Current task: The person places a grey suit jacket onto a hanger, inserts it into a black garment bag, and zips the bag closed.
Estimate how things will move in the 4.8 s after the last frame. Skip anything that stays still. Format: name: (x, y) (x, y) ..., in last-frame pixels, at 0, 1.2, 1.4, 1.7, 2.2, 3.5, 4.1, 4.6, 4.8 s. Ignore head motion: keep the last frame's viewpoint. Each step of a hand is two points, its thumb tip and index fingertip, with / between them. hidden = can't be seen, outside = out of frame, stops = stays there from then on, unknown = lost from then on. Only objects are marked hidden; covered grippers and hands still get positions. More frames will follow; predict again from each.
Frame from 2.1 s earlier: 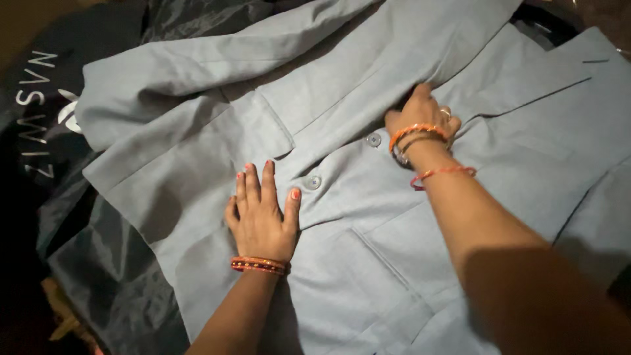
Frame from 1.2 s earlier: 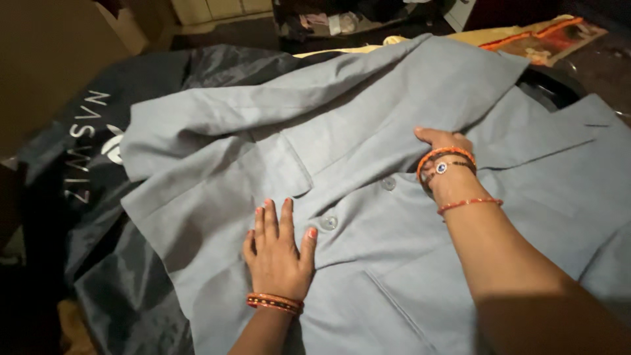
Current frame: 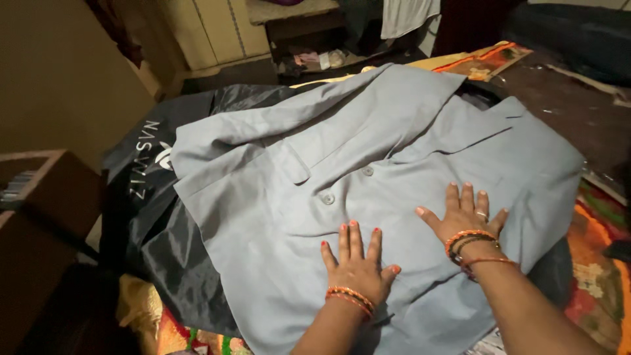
grey suit jacket: (380, 197) (375, 203) (373, 200) (369, 200) (357, 209) (370, 211) (376, 217) (370, 215) (366, 203)
left hand: (398, 267)/(375, 227) (309, 300)/(311, 262) (277, 291)/(283, 250) (268, 258)/(245, 232) (264, 233)/(243, 219) (298, 297)/(275, 263) outside/(281, 352) (306, 270)/(297, 229) (291, 256)/(286, 215)
right hand: (417, 210)/(453, 183) (366, 285)/(364, 242) (346, 302)/(338, 261) (309, 284)/(312, 241) (297, 324)/(297, 286) (427, 260)/(406, 241) (409, 301)/(391, 296) (366, 264)/(369, 222) (341, 289)/(340, 230)

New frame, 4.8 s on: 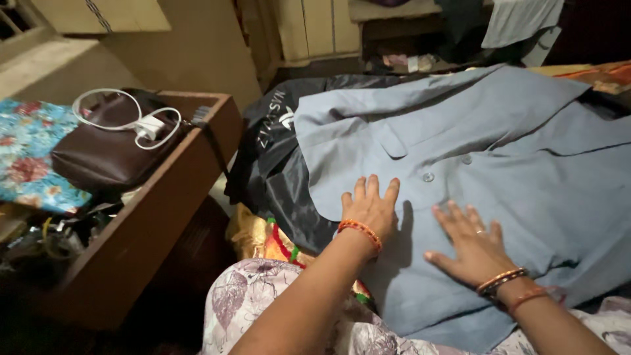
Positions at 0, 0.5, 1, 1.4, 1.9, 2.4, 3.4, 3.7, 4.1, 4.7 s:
grey suit jacket: (471, 182) (452, 180) (440, 173) (435, 167) (434, 166) (443, 174) (476, 166) stops
left hand: (390, 215)/(393, 179) (379, 202)/(368, 171) (351, 180)/(328, 168) (333, 160)/(324, 157) (336, 162)/(329, 160) (347, 174)/(329, 148) (513, 203)/(523, 166) (534, 199)/(542, 157) (537, 182)/(547, 143) (560, 165)/(554, 131)
right hand: (428, 257)/(435, 206) (391, 259)/(388, 224) (364, 237)/(369, 206) (361, 186)/(368, 166) (334, 217)/(334, 196) (438, 174)/(444, 155) (601, 180)/(623, 164) (625, 188)/outside (628, 183)/outside outside

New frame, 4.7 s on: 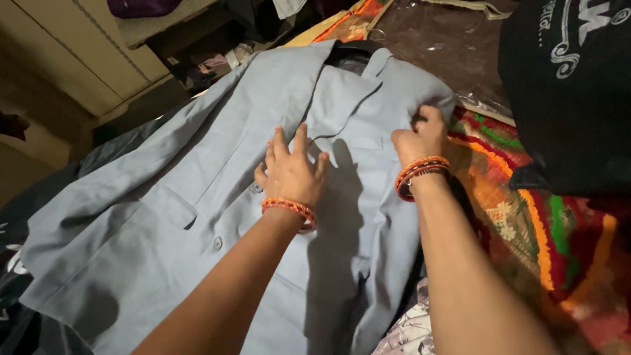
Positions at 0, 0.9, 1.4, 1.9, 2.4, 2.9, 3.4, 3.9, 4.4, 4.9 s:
grey suit jacket: (261, 202) (247, 200) (253, 210) (236, 217) (228, 221) (221, 224) (204, 231) (194, 229) (176, 228) (157, 225)
black hanger with metal hook: (357, 49) (332, 39) (316, 40) (303, 53) (284, 66) (271, 93) (256, 102) (277, 101) (259, 109) (266, 82)
left hand: (325, 158)/(302, 125) (336, 114)/(309, 104) (329, 157)/(310, 145) (340, 209)/(314, 171) (327, 236)/(318, 198) (334, 267)/(335, 218) (299, 136)/(244, 130) (313, 157)/(262, 139) (265, 111)/(201, 75) (286, 108)/(265, 51)
right hand: (397, 134)/(414, 109) (332, 160)/(331, 174) (350, 122)/(364, 105) (309, 154)/(334, 121) (318, 129)/(326, 125) (299, 163)/(311, 140) (300, 170)/(309, 153) (306, 173)/(301, 122) (318, 181)/(300, 145) (349, 137)/(344, 131)

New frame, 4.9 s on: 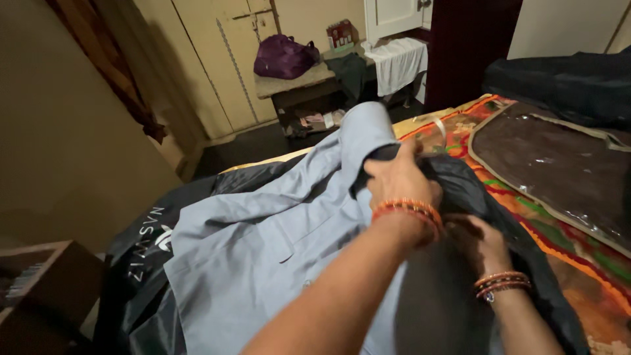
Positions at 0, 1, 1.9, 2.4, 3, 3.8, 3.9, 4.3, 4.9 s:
black hanger with metal hook: (392, 163) (379, 201) (390, 218) (399, 223) (400, 222) (394, 222) (395, 223) (383, 213) (392, 207)
black NASWIZ garment bag: (158, 291) (426, 253) (440, 234) (432, 233) (430, 232) (426, 237) (428, 237) (420, 235) (426, 227)
left hand: (426, 193)/(418, 149) (388, 206)/(389, 204) (420, 244)/(407, 231) (432, 257)/(414, 243) (425, 249)/(418, 247) (429, 246)/(413, 239) (430, 246)/(415, 239) (417, 230)/(402, 223) (423, 229)/(412, 214)
right hand: (452, 224)/(447, 217) (451, 255)/(461, 247) (505, 249)/(501, 225) (481, 257)/(465, 232) (449, 253)/(456, 229) (457, 263)/(444, 222) (458, 263)/(444, 222) (434, 260)/(440, 233) (439, 238)/(434, 226)

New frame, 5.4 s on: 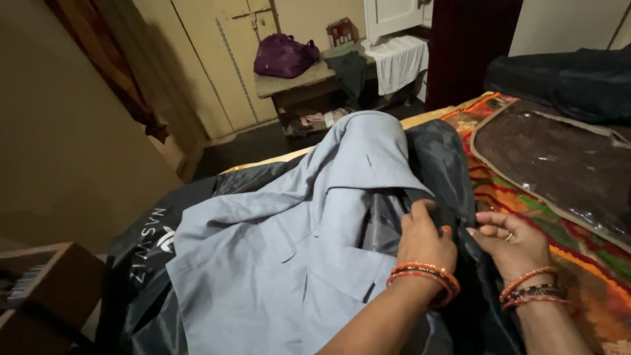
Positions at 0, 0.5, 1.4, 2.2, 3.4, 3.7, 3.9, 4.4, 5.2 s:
grey suit jacket: (301, 251) (311, 250) (273, 236) (276, 228) (279, 236) (282, 240) (284, 237) (296, 235) (286, 248)
black hanger with metal hook: (434, 212) (443, 235) hidden hidden hidden hidden hidden hidden hidden
black NASWIZ garment bag: (449, 217) (448, 176) (439, 179) (441, 188) (310, 159) (306, 158) (307, 155) (310, 136) (343, 160)
left hand: (446, 230)/(429, 206) (461, 257)/(456, 258) (417, 141)/(398, 77) (406, 154)/(389, 131) (381, 143)/(377, 159) (370, 141)/(361, 174) (382, 141)/(366, 175) (393, 165)/(380, 166) (392, 182)/(380, 160)
right hand: (472, 233)/(478, 218) (430, 191)/(458, 167) (406, 231)/(408, 182) (435, 233)/(426, 240) (444, 179)/(435, 162) (449, 137)/(435, 130) (445, 110)/(433, 112) (417, 131)/(419, 111) (400, 207)/(399, 198)

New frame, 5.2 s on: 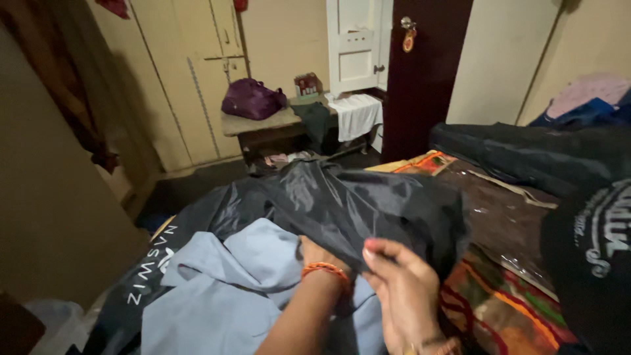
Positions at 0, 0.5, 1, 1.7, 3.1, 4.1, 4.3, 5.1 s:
grey suit jacket: (261, 296) (257, 310) (262, 311) (274, 317) (265, 317) (281, 316) (280, 311) (271, 323)
black NASWIZ garment bag: (325, 212) (317, 221) (320, 229) (336, 233) (340, 231) (352, 228) (348, 223) (337, 245)
left hand: (362, 231)/(352, 211) (348, 260)/(335, 240) (365, 250)/(355, 230) outside/(364, 294) (305, 330)/(318, 283) (345, 318)/(346, 284) (346, 307)/(363, 277) (342, 307)/(380, 273)
right hand: (371, 255)/(370, 246) (359, 257)/(353, 251) (359, 258)/(354, 251) (381, 297)/(386, 255) outside/(375, 316) (386, 351)/(376, 305) (382, 330)/(380, 304) outside/(394, 354)

